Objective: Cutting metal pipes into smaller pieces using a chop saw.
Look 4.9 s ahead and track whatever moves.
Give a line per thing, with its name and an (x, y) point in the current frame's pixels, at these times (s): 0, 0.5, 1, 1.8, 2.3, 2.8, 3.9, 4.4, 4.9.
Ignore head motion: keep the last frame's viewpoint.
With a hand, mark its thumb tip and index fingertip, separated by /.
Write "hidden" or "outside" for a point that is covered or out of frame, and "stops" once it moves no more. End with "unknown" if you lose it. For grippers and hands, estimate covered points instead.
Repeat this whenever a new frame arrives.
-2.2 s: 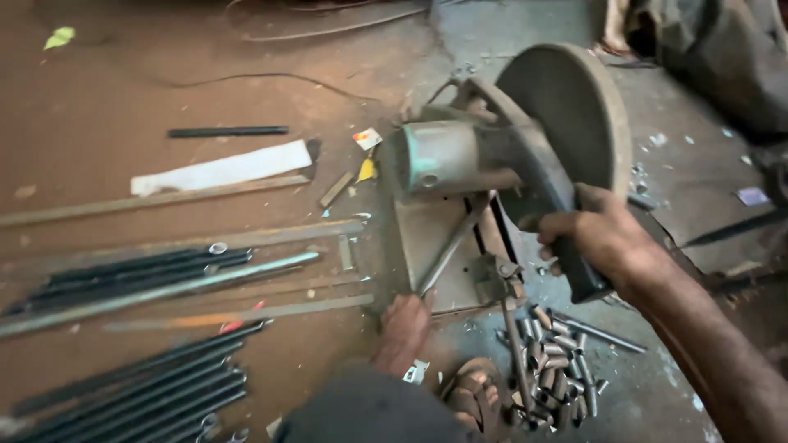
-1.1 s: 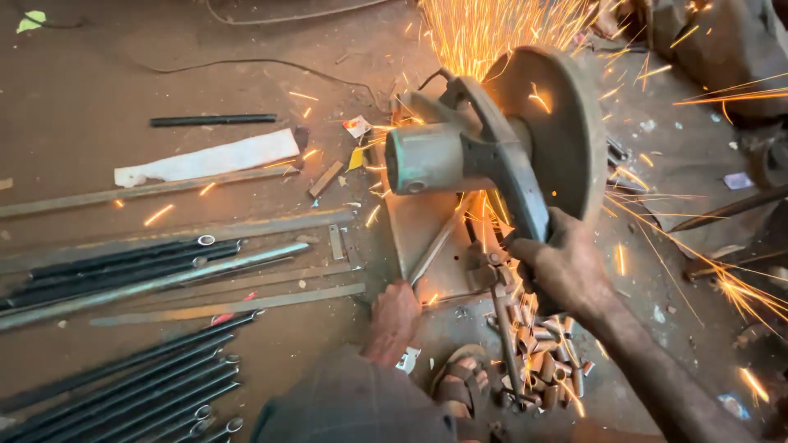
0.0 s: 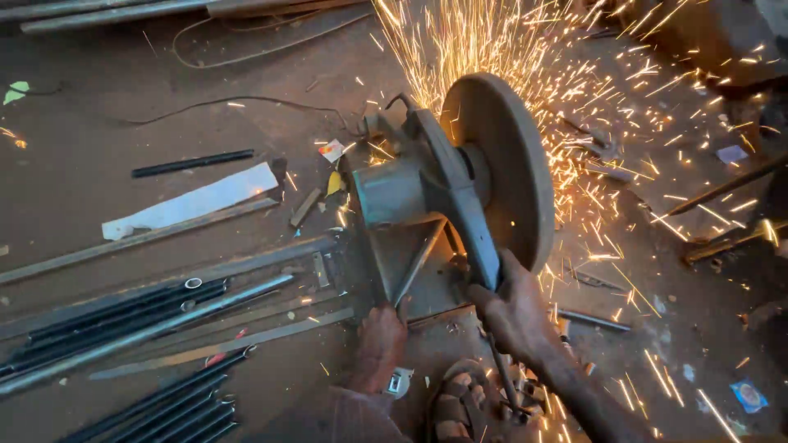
chop saw with green motor: (458, 185) (453, 186) (482, 53) (548, 66) (529, 78) (523, 72) (501, 76) (497, 80) (486, 81)
long silver metal pipe: (414, 271) (410, 269) (414, 274) (746, 275) (576, 307) (557, 263) (582, 243) (610, 270) (614, 267)
left hand: (407, 300)/(391, 320) (405, 299)/(394, 319) (402, 313)/(377, 315) (505, 82)/outside (546, 64)/outside (531, 60)/outside (534, 53)/outside (544, 67)/(544, 5) (547, 73)/(531, 19)
right hand: (471, 288)/(477, 271) (473, 293)/(478, 271) outside (748, 178)/(722, 164) (554, 246)/(532, 246) (536, 256)/(538, 231) (572, 233)/(551, 220) (560, 232)/(537, 222) (559, 220)/(540, 214)

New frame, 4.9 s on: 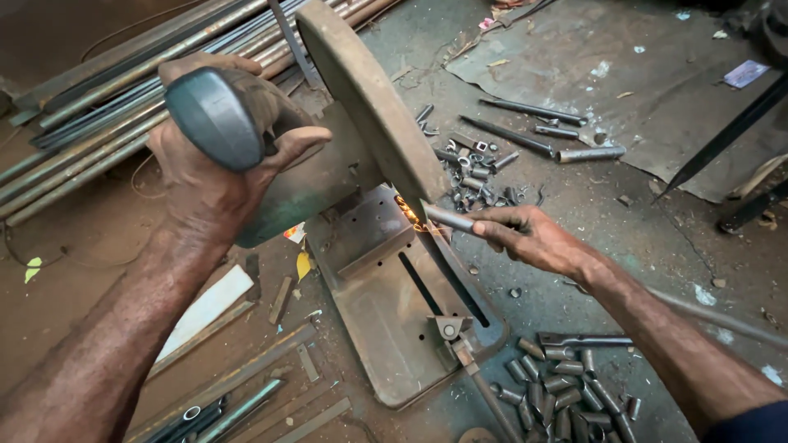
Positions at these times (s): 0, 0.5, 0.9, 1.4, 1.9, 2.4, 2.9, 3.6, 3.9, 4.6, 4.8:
chop saw with green motor: (330, 141) (328, 139) (328, 135) (324, 139) (328, 143) (332, 132) (337, 167) stops
long silver metal pipe: (554, 261) (557, 258) (502, 272) (516, 328) (509, 329) (509, 339) outside outside outside stops
left hand: (327, 139)/(274, 108) (318, 137)/(265, 96) (322, 130)/(232, 78) (314, 130)/(200, 70) (315, 129)/(205, 78) (287, 134)/(201, 74) outside/(284, 360) outside outside outside outside
right hand: (479, 232)/(468, 228) (475, 239)/(468, 218) (461, 244)/(455, 239) (478, 247)/(461, 260) (462, 259)/(453, 259) (497, 276)/(464, 291) (406, 333)/(396, 326) (411, 442)/(393, 417) outside/(393, 424) outside outside/(352, 425)

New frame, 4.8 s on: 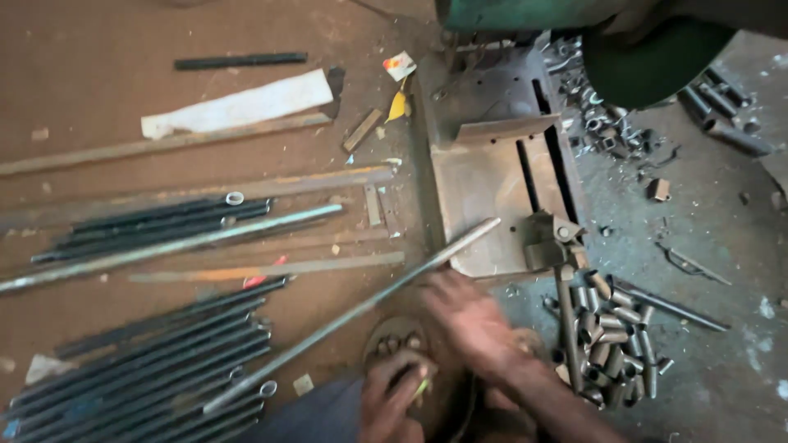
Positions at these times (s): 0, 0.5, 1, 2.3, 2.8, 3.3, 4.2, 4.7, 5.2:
long silver metal pipe: (353, 314) (353, 314) (353, 314) (344, 319) (345, 317) (344, 311) (347, 309) (359, 302) (369, 220)
small round tape measure: (412, 384) (391, 373) (387, 326) (365, 311) (366, 311) (365, 308) (367, 305) (413, 317) (400, 308)
left hand: (415, 379)/(420, 366) (390, 366)/(395, 363) (406, 319)/(385, 288) (373, 299)/(358, 290) (375, 299)/(362, 290) (375, 297)/(365, 293) (377, 295)/(366, 286) (416, 352)/(402, 317) (408, 224)/(397, 205)
right hand: (435, 327)/(418, 294) (393, 301)/(373, 290) (453, 288)/(438, 282) (480, 348)/(478, 336) (480, 261)/(477, 253) (472, 245)/(471, 239) (475, 287)/(477, 273) (526, 351)/(520, 331) outside

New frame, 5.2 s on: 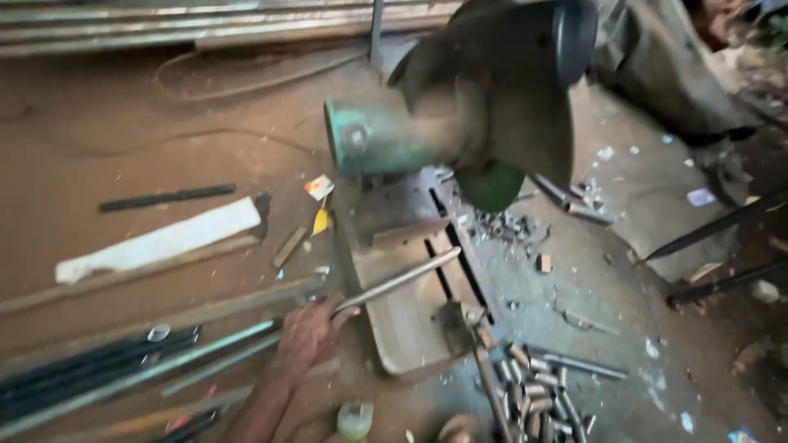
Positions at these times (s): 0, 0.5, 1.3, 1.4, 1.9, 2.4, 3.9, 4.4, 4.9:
chop saw with green motor: (474, 117) (469, 131) (463, 192) (462, 190) (460, 193) (454, 198) (469, 177) (465, 83) (455, 118)
long silver metal pipe: (314, 317) (339, 254) (314, 262) (314, 261) (318, 261) (318, 262) (333, 269) (369, 303) (394, 312)
left hand: (351, 314)/(339, 297) (374, 251)/(352, 250) (371, 251)/(349, 250) (372, 250)/(349, 248) (372, 248)/(357, 242) (361, 253)/(353, 247) (374, 268)/(352, 271) (381, 326)/(356, 304) (396, 319)/(379, 341)
right hand: (711, 110)/(699, 123) (487, 149)/(490, 131) (490, 297)/(497, 275) (490, 297)/(499, 272) (476, 289)/(485, 272) (469, 282)/(481, 268) (507, 223)/(522, 216) unknown

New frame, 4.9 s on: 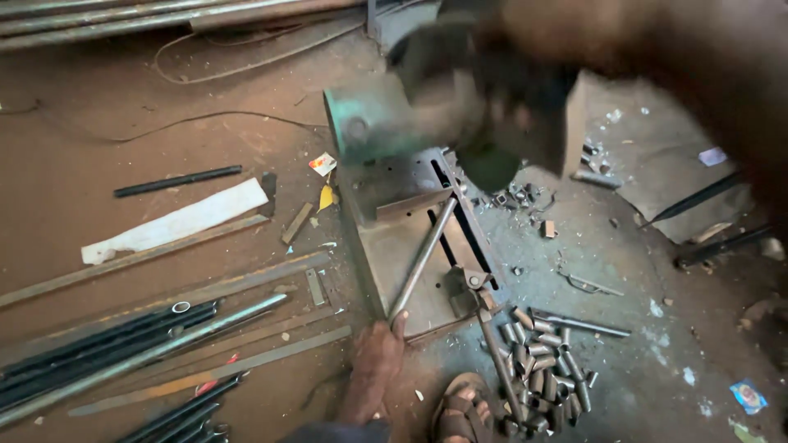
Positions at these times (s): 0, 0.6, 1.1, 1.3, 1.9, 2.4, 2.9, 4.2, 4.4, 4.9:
chop saw with green motor: (455, 110) (435, 181) (430, 188) (426, 187) (427, 183) (423, 183) (430, 184) (530, 101) (533, 95) (538, 88)
long silver metal pipe: (401, 305) (402, 288) (401, 288) (399, 291) (395, 286) (394, 282) (395, 291) (565, 261) (571, 309) (551, 283)
left hand: (403, 313)/(387, 333) (403, 311)/(394, 331) (402, 311)/(393, 329) (399, 311)/(391, 333) (397, 303)/(385, 329) (395, 304)/(385, 328) (390, 335)/(390, 322) (500, 107)/outside (514, 94)/outside (527, 73)/(534, 46)

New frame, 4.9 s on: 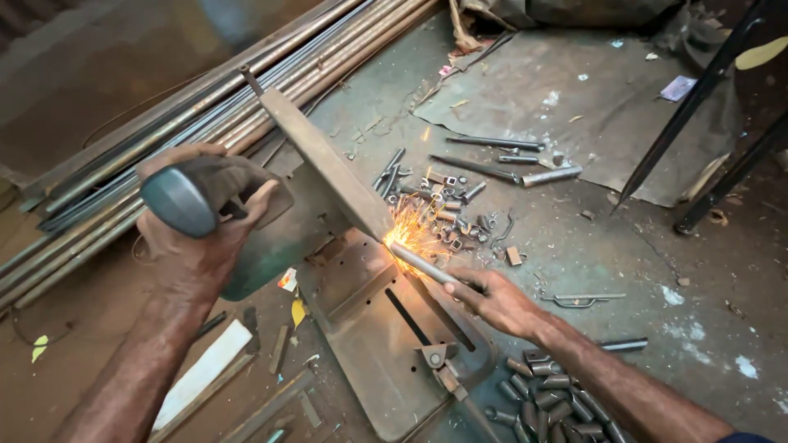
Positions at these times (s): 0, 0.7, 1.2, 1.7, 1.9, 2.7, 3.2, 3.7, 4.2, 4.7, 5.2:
chop saw with green motor: (289, 197) (283, 201) (288, 204) (280, 203) (289, 199) (286, 201) (297, 193) (303, 184) (305, 180) (304, 133) (303, 190)
long silver metal pipe: (480, 302) (584, 303) (481, 308) (560, 311) (571, 304) (560, 274) (473, 301) (490, 338) (486, 338) (509, 340) outside
left hand: (273, 192)/(251, 179) (268, 199)/(238, 185) (274, 189)/(234, 175) (272, 195)/(251, 177) (278, 192)/(252, 177) (278, 189)/(255, 171) (277, 184)/(218, 159) (266, 179)/(198, 160) (266, 176)/(188, 155) (241, 275)/(183, 220) outside
right hand: (448, 288)/(441, 275) (472, 282)/(447, 256) (442, 284)/(428, 264) (454, 290)/(439, 262) (461, 287)/(449, 262) (448, 263)/(432, 250) (431, 280)/(430, 269) (443, 278)/(436, 280) (440, 277)/(433, 293) (472, 257)/(458, 268) (361, 369)/(358, 373)

